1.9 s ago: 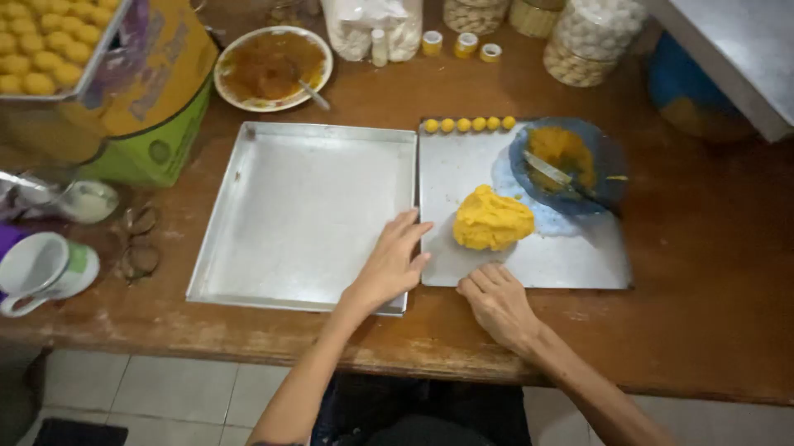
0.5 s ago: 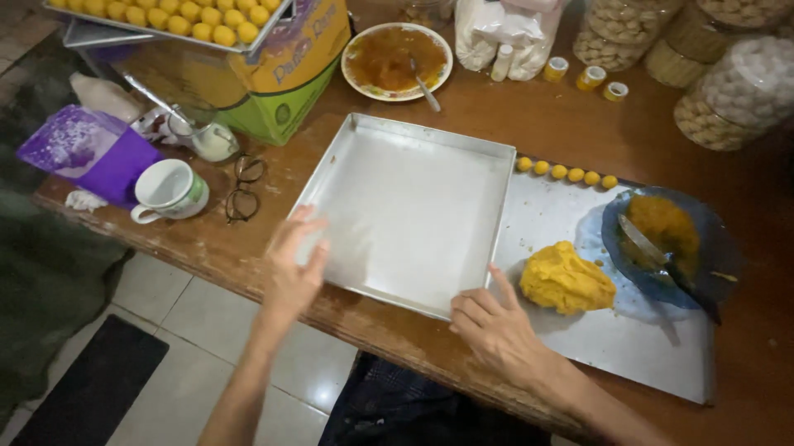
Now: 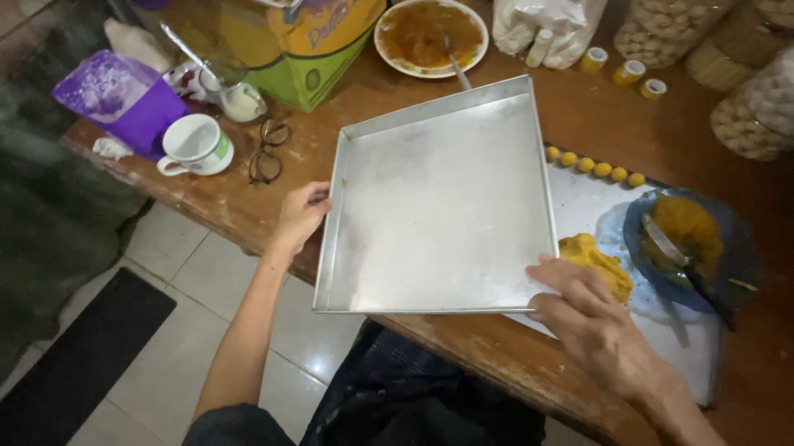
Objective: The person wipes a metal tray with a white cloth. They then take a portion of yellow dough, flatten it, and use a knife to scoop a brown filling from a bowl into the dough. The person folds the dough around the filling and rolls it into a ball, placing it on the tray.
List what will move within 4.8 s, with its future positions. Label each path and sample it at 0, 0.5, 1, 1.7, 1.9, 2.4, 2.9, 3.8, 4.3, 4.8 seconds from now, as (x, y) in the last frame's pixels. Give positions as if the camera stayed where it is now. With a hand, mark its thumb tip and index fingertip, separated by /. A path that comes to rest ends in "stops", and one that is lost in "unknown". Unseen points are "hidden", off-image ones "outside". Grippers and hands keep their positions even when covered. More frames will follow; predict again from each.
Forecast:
square metal baking tray: (437, 204) (503, 185) (601, 176) (558, 164) (474, 166) (383, 195) (391, 219) (409, 188) (419, 178) (419, 178)
left hand: (332, 203)/(335, 187) (371, 201)/(366, 184) (400, 207)/(382, 154) (383, 200)/(380, 216) (352, 227)/(362, 228) (358, 311)/(332, 251) (372, 318)/(372, 306) (396, 297)/(397, 279) (403, 296)/(389, 264) (451, 295)/(457, 278)
right hand: (555, 312)/(536, 310) (657, 282)/(707, 227) outside outside (667, 222)/(671, 189) (566, 170)/(555, 152) (506, 157)/(490, 148) (506, 147)/(492, 122) (694, 262)/(692, 244) (741, 328)/(750, 319)

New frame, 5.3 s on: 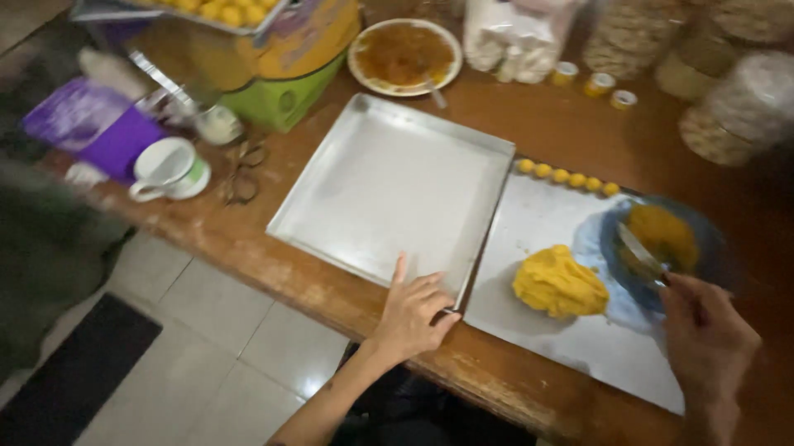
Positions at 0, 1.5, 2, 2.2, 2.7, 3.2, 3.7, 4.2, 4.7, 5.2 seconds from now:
white tissue cloth: hidden outside (438, 180) (415, 213) (396, 112) (386, 118) (484, 154) (478, 177) (451, 273) (437, 213)
left hand: (460, 317)/(453, 308) (451, 238)/(454, 225) (451, 216)/(441, 157) (453, 245)/(457, 219) (330, 163)/(326, 129) (319, 174)/(331, 137) (320, 166)/(331, 134) (321, 166)/(333, 136) (322, 167)/(334, 136) (313, 181)/(316, 148)
right hand: (671, 290)/(675, 275) outside (453, 232)/(441, 226) (453, 252)/(434, 239) (405, 141)/(395, 136) (396, 132)/(399, 138) (490, 171)/(492, 176) (481, 194)/(483, 201) (455, 277)/(461, 286) (453, 211)/(438, 213)

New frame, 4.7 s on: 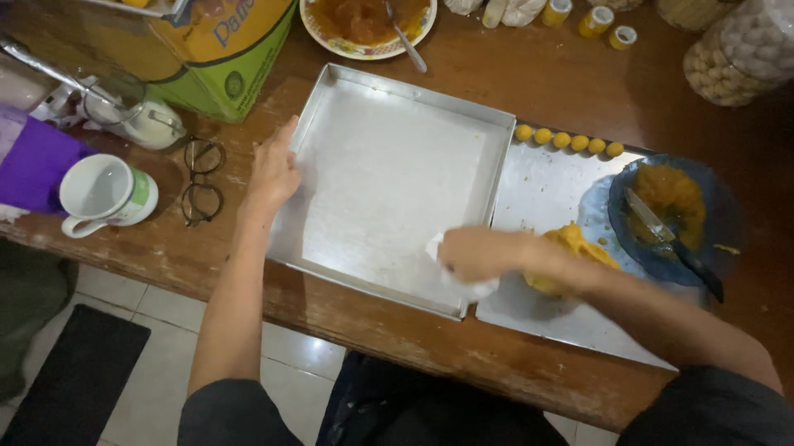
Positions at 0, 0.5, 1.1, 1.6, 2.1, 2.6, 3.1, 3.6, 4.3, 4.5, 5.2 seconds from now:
white tissue cloth: (454, 266) (432, 204) (421, 198) (325, 252) (369, 278) (449, 294) (441, 296) (457, 233) (470, 196) (478, 125) (477, 167)
left hand: (290, 158)/(297, 119) (284, 182)/(280, 143) (273, 230)/(259, 194) (262, 234)/(250, 199) (265, 231)/(255, 198) (264, 230)/(260, 202) (429, 306)/(419, 303) (423, 301)/(417, 302) (414, 293)/(414, 300) stops
right hand: (460, 271)/(466, 278) (450, 199)/(434, 204) (432, 196)/(429, 181) (341, 242)/(333, 238) (358, 273)/(357, 277) (461, 295)/(461, 297) (454, 301)/(457, 305) (465, 232)/(470, 238) (479, 186)/(483, 193) (499, 137)/(494, 141) (498, 166)/(491, 170)

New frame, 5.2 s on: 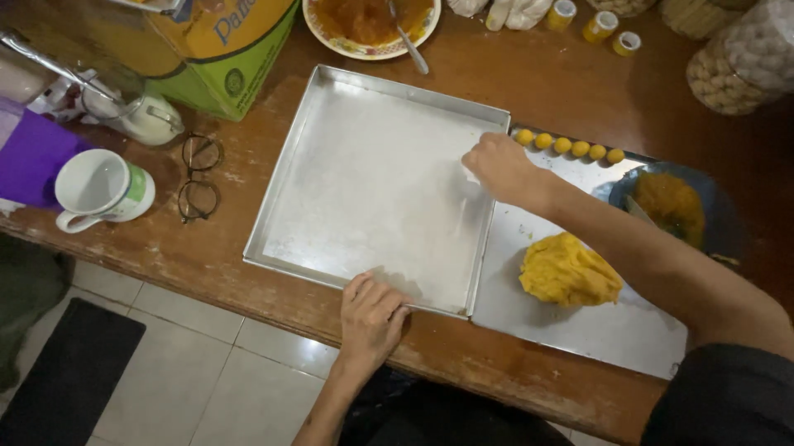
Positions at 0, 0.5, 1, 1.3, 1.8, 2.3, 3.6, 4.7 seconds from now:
square metal baking tray: (380, 188) (376, 188) (376, 191) (374, 193) (371, 202) (371, 202) (391, 204) (389, 195)
white tissue cloth: (471, 171) (465, 289) (493, 135) (496, 127) (415, 248) (439, 193) (275, 149) (276, 234)
left hand: (404, 296)/(408, 304) (414, 305)/(408, 305) (406, 299)/(408, 305) (412, 306)/(405, 306) (436, 264)/(429, 244) (423, 267)/(433, 250) (264, 235)/(266, 218) (257, 213)/(262, 200)
right hand: (493, 169)/(486, 174) (479, 296)/(479, 298) (506, 142)/(510, 150) (526, 130)/(509, 131) (442, 258)/(431, 253) (453, 206)/(446, 203) (285, 165)/(281, 166) (277, 235)/(264, 234)

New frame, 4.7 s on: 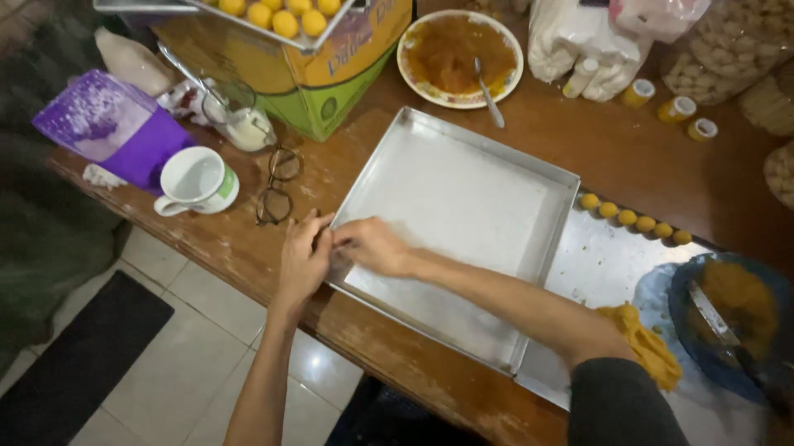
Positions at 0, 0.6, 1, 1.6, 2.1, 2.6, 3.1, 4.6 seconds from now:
square metal baking tray: (452, 235) (442, 239) (439, 233) (439, 236) (440, 239) (440, 228) (440, 223) (442, 232)
white tissue cloth: (340, 251) (434, 119) (519, 164) (447, 137) (439, 131) (522, 166) (471, 265) (518, 156)
left hand: (330, 230)/(336, 218) (343, 216)/(350, 182) stops
right hand: (341, 253)/(329, 249) (421, 140)/(422, 139) (525, 181)/(522, 184) (449, 149)/(447, 151) (433, 153)/(432, 152) (524, 178)/(523, 185) (477, 270)/(474, 271) (516, 177)/(516, 176)

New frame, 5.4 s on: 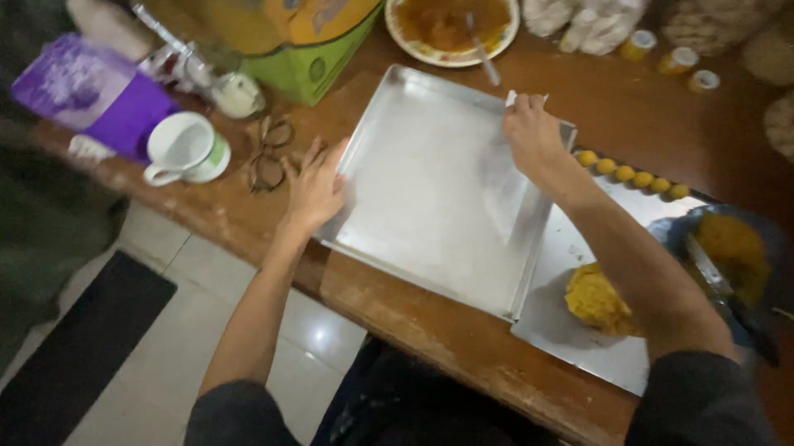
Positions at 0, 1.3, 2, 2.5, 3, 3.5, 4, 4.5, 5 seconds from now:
white tissue cloth: (515, 99) (488, 300) (482, 311) (507, 227) (536, 153) (495, 257) (483, 251) (292, 163) (197, 99)
left hand: (341, 180)/(348, 142) (343, 179)/(347, 147) (434, 285)/(451, 269) (428, 289)/(453, 270) (427, 288)/(450, 270) (424, 286)/(444, 268) (428, 283)/(442, 268) (428, 293)/(439, 268) (427, 286)/(422, 287)
right hand: (524, 130)/(519, 116) (500, 308)/(495, 317) (495, 323)/(496, 323) (518, 228)/(519, 229) (548, 154)/(544, 160) (512, 271)/(500, 260) (496, 256)/(480, 248) (311, 167)/(288, 170) (210, 115)/(198, 114)

